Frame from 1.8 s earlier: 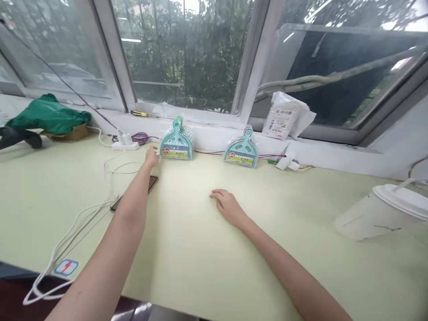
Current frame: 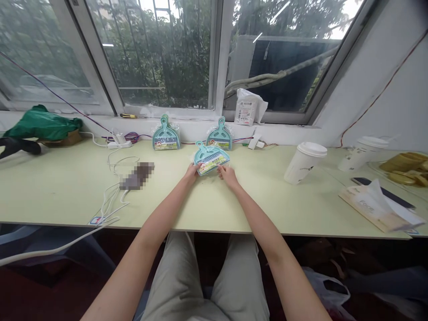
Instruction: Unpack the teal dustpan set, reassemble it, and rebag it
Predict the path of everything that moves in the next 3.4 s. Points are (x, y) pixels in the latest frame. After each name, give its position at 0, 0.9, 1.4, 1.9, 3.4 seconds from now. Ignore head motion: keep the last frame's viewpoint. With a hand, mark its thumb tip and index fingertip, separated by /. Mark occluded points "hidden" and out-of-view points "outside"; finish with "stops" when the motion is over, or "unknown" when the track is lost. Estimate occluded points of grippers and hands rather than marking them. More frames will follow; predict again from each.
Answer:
teal dustpan: (210, 158) (219, 156) (218, 161) (216, 160) (213, 160)
teal hand brush with blue bristles: (209, 157) (218, 156) (218, 160) (216, 159) (212, 159)
yellow printed label card: (213, 164) (223, 163) (223, 166) (220, 165) (217, 167)
clear plastic bag: (209, 158) (171, 160) (142, 161) stops
right hand: (218, 164)/(218, 172) (227, 163)/(229, 159) (226, 165)/(229, 162) (225, 164)/(228, 161) (222, 166)/(225, 162)

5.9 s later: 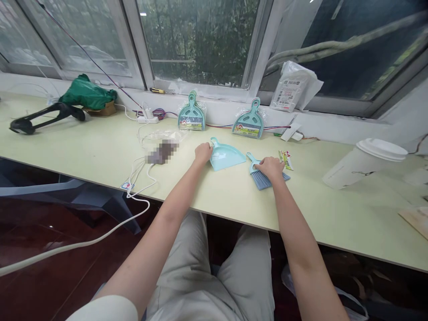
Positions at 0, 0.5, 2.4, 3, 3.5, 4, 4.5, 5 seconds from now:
teal dustpan: (225, 156) (254, 168) (220, 141) (240, 144) (238, 145) (245, 147) (249, 149) (253, 148)
teal hand brush with blue bristles: (262, 172) (254, 165) (220, 140) (240, 142) (237, 144) (244, 146) (248, 147) (252, 147)
yellow printed label card: (286, 160) (286, 160) (250, 158) (246, 149) (245, 153) (250, 151) (254, 152) (258, 152)
clear plastic bag: (166, 138) (166, 138) (166, 138) (166, 138) (166, 138) (166, 138) (166, 138) (213, 147)
left hand: (212, 147)/(211, 150) (242, 165)/(247, 162) (214, 136)/(213, 136) (236, 145)/(233, 142) (238, 152)/(234, 141) (210, 138)/(207, 133) (196, 145)/(194, 137) (228, 155)/(223, 154)
right hand: (256, 164)/(261, 164) (246, 162)/(246, 162) (246, 163)/(246, 155) (239, 150)/(243, 144) unknown

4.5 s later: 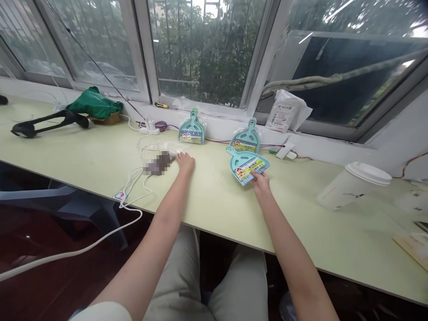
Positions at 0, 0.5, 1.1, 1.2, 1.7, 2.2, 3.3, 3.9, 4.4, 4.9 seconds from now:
teal dustpan: (247, 165) (251, 164) (239, 172) (235, 171) (240, 167) (246, 156) (245, 154) (250, 153) (239, 155) (238, 154)
teal hand brush with blue bristles: (245, 163) (249, 163) (238, 171) (234, 170) (239, 165) (245, 155) (245, 153) (250, 152) (238, 153) (237, 152)
yellow printed label card: (251, 169) (255, 168) (245, 174) (242, 174) (245, 170) (250, 162) (250, 161) (254, 161) (244, 164) (244, 165)
clear plastic bag: (167, 149) (212, 161) (205, 155) (205, 154) (214, 152) (217, 134) (234, 157) (242, 147) (232, 145) (229, 150)
left hand: (196, 158)/(194, 150) (227, 170)/(222, 168) (210, 163)/(213, 164) (212, 160)/(214, 161) (223, 158)/(225, 159) (214, 145)/(210, 143) (236, 160)/(238, 153) (243, 164)/(232, 150) (237, 156)/(231, 153) (237, 163)/(240, 161)
right hand: (252, 170)/(256, 167) (254, 171)/(258, 168) (247, 174)/(250, 170) (243, 174)/(245, 169) (246, 171)/(249, 169) (250, 165)/(253, 162) (250, 162)/(254, 161) (254, 163)/(257, 160) (244, 164)/(246, 162) (243, 164)/(245, 162)

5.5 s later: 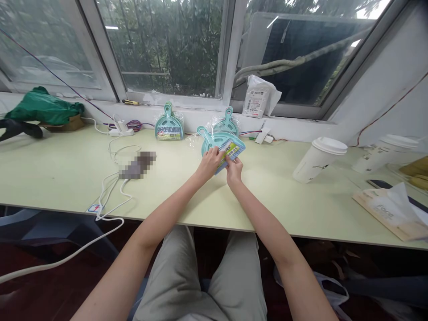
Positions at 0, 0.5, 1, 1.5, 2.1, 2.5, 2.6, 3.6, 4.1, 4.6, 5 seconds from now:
teal dustpan: (220, 145) (219, 144) (210, 149) (220, 144) (230, 141) (221, 145) (219, 146) (223, 145) (220, 151) (213, 149) (219, 155)
teal hand brush with blue bristles: (219, 144) (218, 142) (210, 148) (219, 142) (229, 140) (221, 143) (219, 144) (222, 144) (219, 150) (212, 147) (219, 154)
yellow printed label card: (228, 151) (226, 152) (223, 151) (226, 151) (234, 151) (224, 153) (221, 155) (227, 157) (223, 160) (216, 156) (220, 165)
clear plastic bag: (211, 139) (210, 140) (202, 144) (213, 135) (228, 143) (221, 146) (218, 147) (222, 148) (219, 152) (213, 151) (220, 157)
left hand: (219, 158)/(224, 154) (221, 158)/(226, 153) (218, 154)/(224, 140) (215, 150)/(209, 134) (223, 152)/(221, 147) (213, 153)/(210, 147) (213, 152)/(210, 147) (218, 158)/(214, 145) (217, 160)/(213, 150) (205, 157)/(209, 152) (212, 164)/(218, 162)
right hand: (226, 155)/(229, 153) (225, 155)/(227, 152) (219, 154)/(221, 151) (227, 152)/(228, 151) (236, 151)/(238, 148) (228, 151)/(228, 153) (227, 153)/(227, 155) (229, 157)/(231, 154) (227, 156)/(229, 155) (233, 159)/(231, 149) (235, 157)/(234, 158)

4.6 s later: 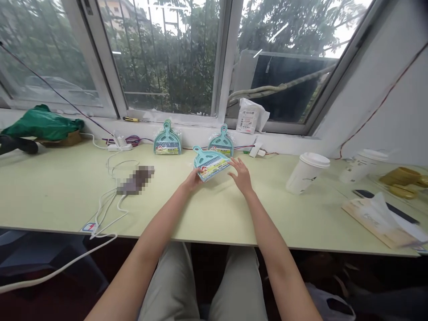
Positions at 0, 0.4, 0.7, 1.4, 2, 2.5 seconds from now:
teal dustpan: (211, 163) (217, 168) (221, 170) (223, 156) (220, 143) (220, 145)
teal hand brush with blue bristles: (210, 161) (217, 168) (221, 169) (223, 155) (220, 142) (220, 144)
yellow printed label card: (214, 169) (218, 178) (221, 180) (220, 165) (219, 150) (219, 152)
clear plastic bag: (211, 165) (217, 171) (221, 170) (223, 156) (220, 142) (220, 143)
left hand: (203, 171)/(207, 166) (210, 178)/(215, 175) (215, 176)/(213, 168) (210, 160)/(209, 160) (211, 149)/(206, 144) unknown
right hand: (230, 172)/(228, 163) (232, 171)/(231, 172) unknown

